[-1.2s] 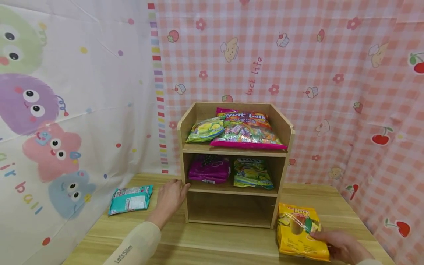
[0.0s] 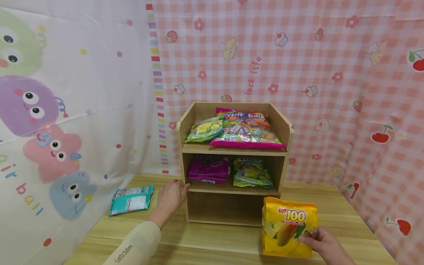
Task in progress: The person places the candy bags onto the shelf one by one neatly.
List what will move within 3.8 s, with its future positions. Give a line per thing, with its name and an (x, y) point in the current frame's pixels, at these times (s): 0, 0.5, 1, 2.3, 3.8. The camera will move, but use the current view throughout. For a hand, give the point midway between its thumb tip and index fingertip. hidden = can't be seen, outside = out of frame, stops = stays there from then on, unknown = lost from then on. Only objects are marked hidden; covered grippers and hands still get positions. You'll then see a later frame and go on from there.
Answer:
yellow Lot 100 mango candy bag: (289, 227) (255, 231) (251, 224) (250, 214) (248, 205)
right hand: (296, 229) (262, 227) (261, 217) (230, 244) (248, 221)

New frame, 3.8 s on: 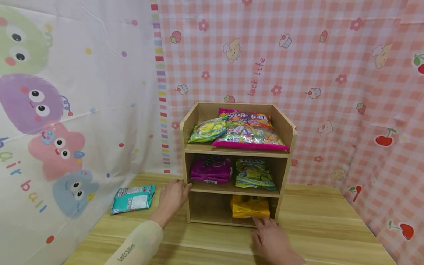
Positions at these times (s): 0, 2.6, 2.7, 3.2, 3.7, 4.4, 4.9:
teal Fox's mint candy bag: (133, 199) (150, 208) (148, 205) (160, 211) (161, 212) (162, 209) (160, 197)
left hand: (188, 186) (138, 201) (138, 196) (150, 197) (150, 213) (153, 208) (160, 202)
right hand: (250, 222) (277, 188) stops

